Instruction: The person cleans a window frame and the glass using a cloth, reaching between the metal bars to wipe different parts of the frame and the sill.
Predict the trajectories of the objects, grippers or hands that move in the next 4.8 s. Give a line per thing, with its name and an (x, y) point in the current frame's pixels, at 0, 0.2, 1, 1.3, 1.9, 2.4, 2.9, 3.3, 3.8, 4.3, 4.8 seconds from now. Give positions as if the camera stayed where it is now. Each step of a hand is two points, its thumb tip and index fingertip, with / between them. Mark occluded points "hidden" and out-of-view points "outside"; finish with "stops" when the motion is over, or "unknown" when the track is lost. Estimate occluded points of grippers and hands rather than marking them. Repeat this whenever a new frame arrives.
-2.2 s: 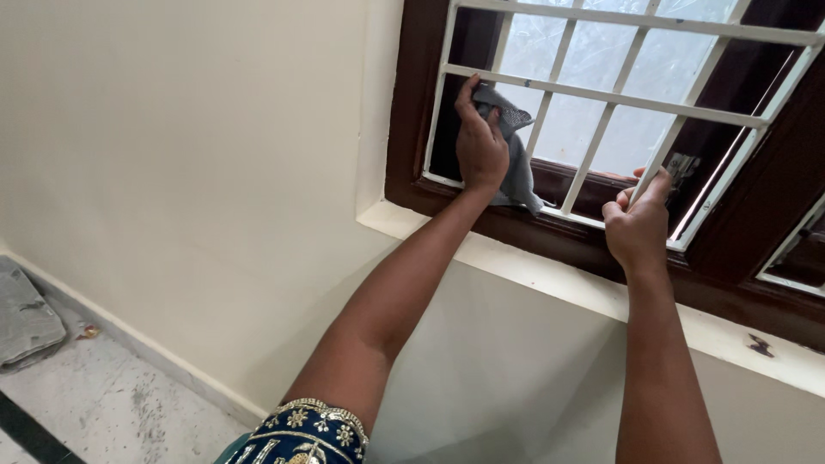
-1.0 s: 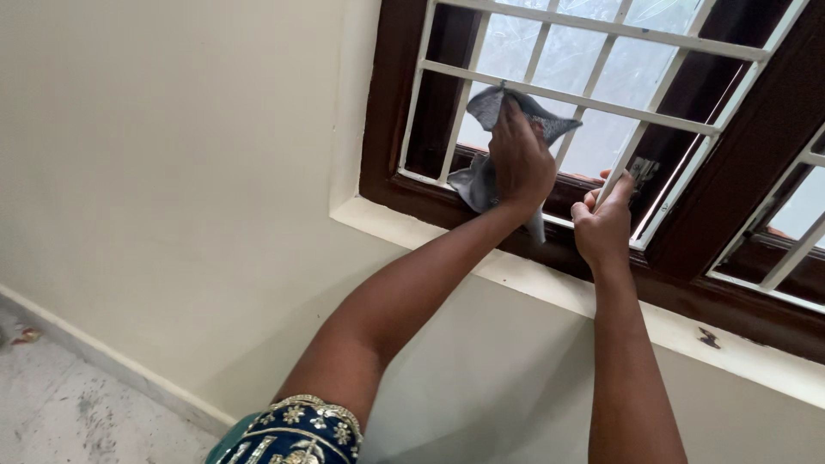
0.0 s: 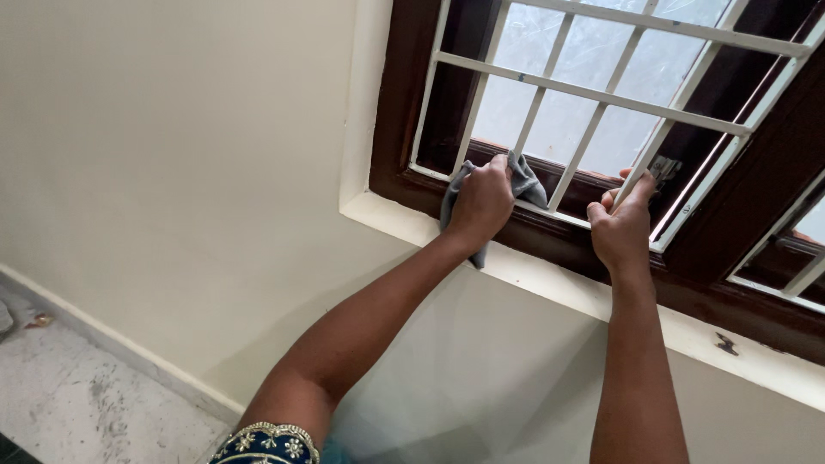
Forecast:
grey cleaning cloth: (496, 189) (485, 206) (565, 202) (507, 206) (458, 186) (436, 179) (427, 136) (422, 175) (481, 123) (468, 146) (434, 177)
left hand: (506, 166)/(505, 166) (536, 196)/(534, 181) (574, 179)/(567, 177) (530, 210)/(537, 204) (496, 217)/(472, 185) (469, 193)/(443, 146) (417, 155)/(421, 125) (461, 194)/(441, 178) (482, 109)/(468, 84) (474, 133)/(460, 111) (448, 168)/(450, 162)

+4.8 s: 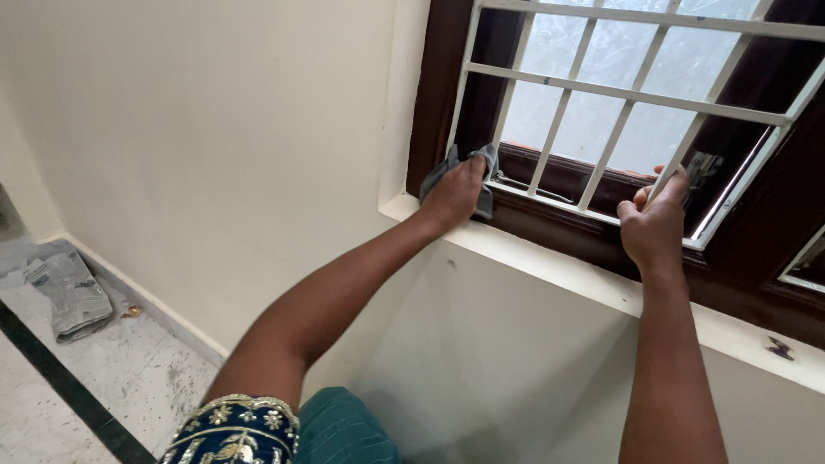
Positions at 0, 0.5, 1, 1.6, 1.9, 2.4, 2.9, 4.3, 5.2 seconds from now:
grey cleaning cloth: (464, 178) (454, 110) (442, 171) (455, 177) (520, 137) (504, 160) (510, 172) (497, 167) (561, 144)
left hand: (477, 169)/(479, 164) (447, 120)/(459, 107) (462, 179)/(470, 170) (481, 139)/(478, 134) (513, 117)/(500, 85) (508, 154)/(506, 140) (489, 165)/(489, 149) (509, 130)/(506, 136) (570, 118)/(565, 105)
right hand: (628, 206)/(661, 167) (622, 204)/(652, 166) (628, 203)/(659, 164) (624, 204)/(657, 165) (625, 206)/(660, 169) (626, 210)/(657, 179) (633, 209)/(643, 208) (632, 207)/(666, 170) (634, 204)/(673, 166)

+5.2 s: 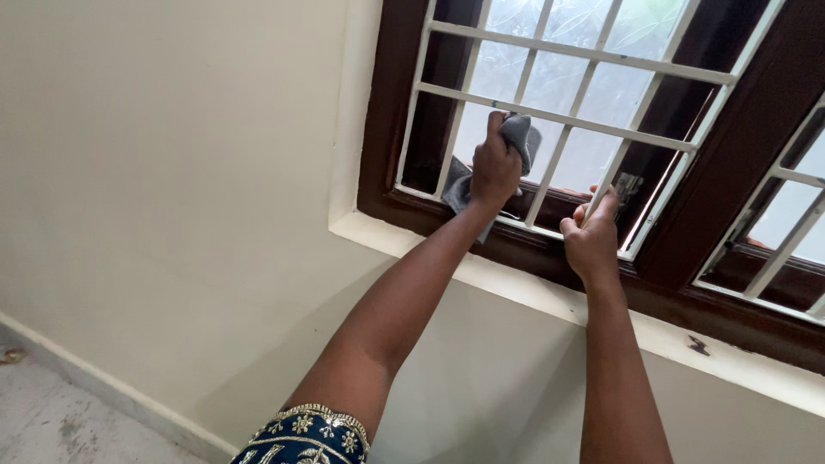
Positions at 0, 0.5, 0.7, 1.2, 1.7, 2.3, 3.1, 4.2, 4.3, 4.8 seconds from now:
grey cleaning cloth: (500, 165) (487, 198) (448, 204) (436, 211) (401, 193) (391, 189) (456, 166) (495, 182) (496, 186) (497, 198)
left hand: (507, 141)/(501, 129) (489, 198)/(483, 177) (478, 210)/(480, 189) (470, 223)/(450, 194) (426, 215)/(411, 185) (420, 209)/(417, 199) (450, 145)/(458, 146) (486, 167)/(486, 154) (509, 163)/(504, 150) (498, 156)/(513, 172)

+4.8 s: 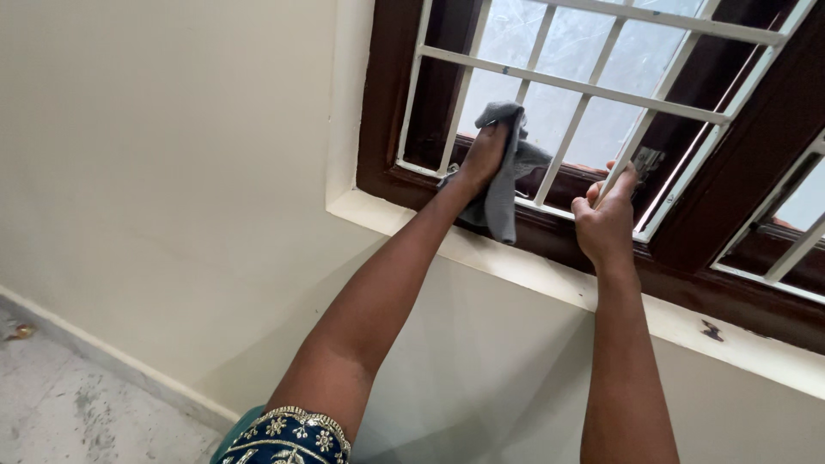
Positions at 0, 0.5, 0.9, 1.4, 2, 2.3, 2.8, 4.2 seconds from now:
grey cleaning cloth: (505, 165) (505, 190) (503, 189) (540, 156) (538, 176) (533, 162) (547, 158) (591, 182)
left hand: (508, 118)/(523, 137) (507, 157)/(502, 156) (500, 163)/(499, 114) (549, 136)/(552, 91) (555, 150)/(552, 104) (548, 142)/(549, 96) (506, 142)/(494, 119) (524, 134)/(520, 139)
right hand: (580, 199)/(614, 160) (578, 201)/(612, 163) (579, 199)/(613, 162) (578, 197)/(612, 160) (569, 186)/(579, 155) (560, 168)/(575, 142) (560, 131)/(554, 127) (623, 137)/(656, 127)

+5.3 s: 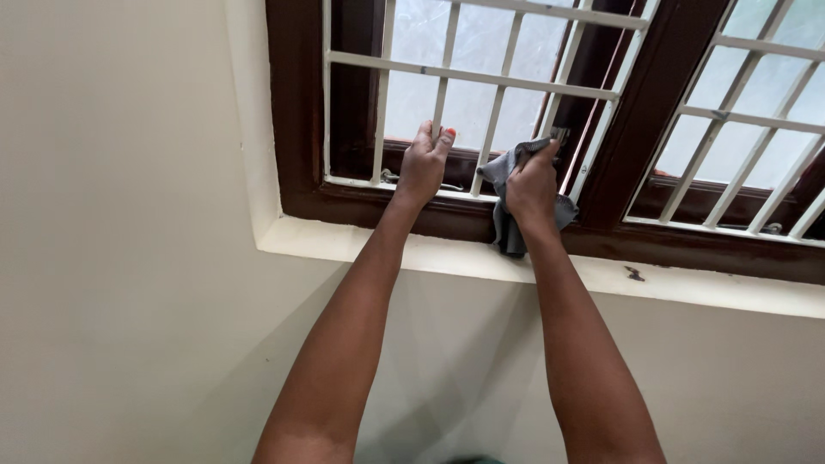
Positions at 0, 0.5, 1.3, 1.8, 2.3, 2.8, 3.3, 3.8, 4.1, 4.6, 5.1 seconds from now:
grey cleaning cloth: (518, 193) (482, 219) (462, 220) (532, 219) (617, 159) (561, 155) (514, 163) (541, 131) (525, 143) (517, 151) (509, 172)
right hand: (522, 165)/(551, 145) (454, 227)/(483, 185) (456, 212)/(465, 189) (534, 227)/(522, 199) (578, 169)/(585, 159) (582, 134)/(593, 139) (520, 131)/(530, 120) (545, 107)/(556, 101) (527, 122)/(532, 114) (525, 139)/(535, 123) (520, 176)/(533, 164)

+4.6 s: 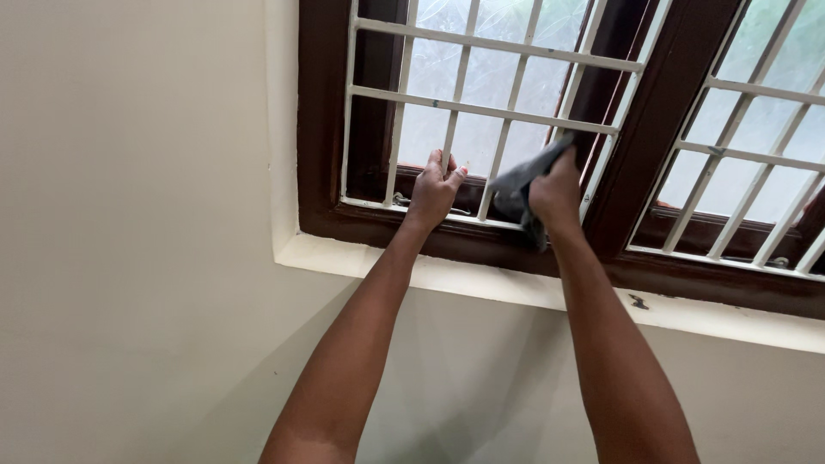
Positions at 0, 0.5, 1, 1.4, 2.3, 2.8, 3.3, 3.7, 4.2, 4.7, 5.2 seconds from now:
grey cleaning cloth: (528, 187) (521, 206) (478, 218) (483, 155) (469, 191) (467, 192) (442, 86) (380, 82) (500, 99) (463, 111) (439, 93)
left hand: (463, 169)/(452, 170) (462, 173)/(452, 175) (448, 149)/(445, 158) (447, 84)/(433, 52) (443, 118)/(429, 88) (442, 122)/(429, 88) (378, 57)/(374, 23) (357, 57)/(367, 49) (402, 87)/(394, 74) (406, 93)/(366, 36) (408, 100)/(368, 33)
right hand: (536, 175)/(546, 161) (532, 210)/(544, 199) (475, 225)/(483, 220) (495, 133)/(489, 130) (475, 194)/(471, 180) (484, 183)/(478, 180) (409, 153)/(411, 92) (370, 148)/(355, 116) (481, 126)/(479, 114) (445, 147)/(435, 130) (412, 126)/(416, 108)

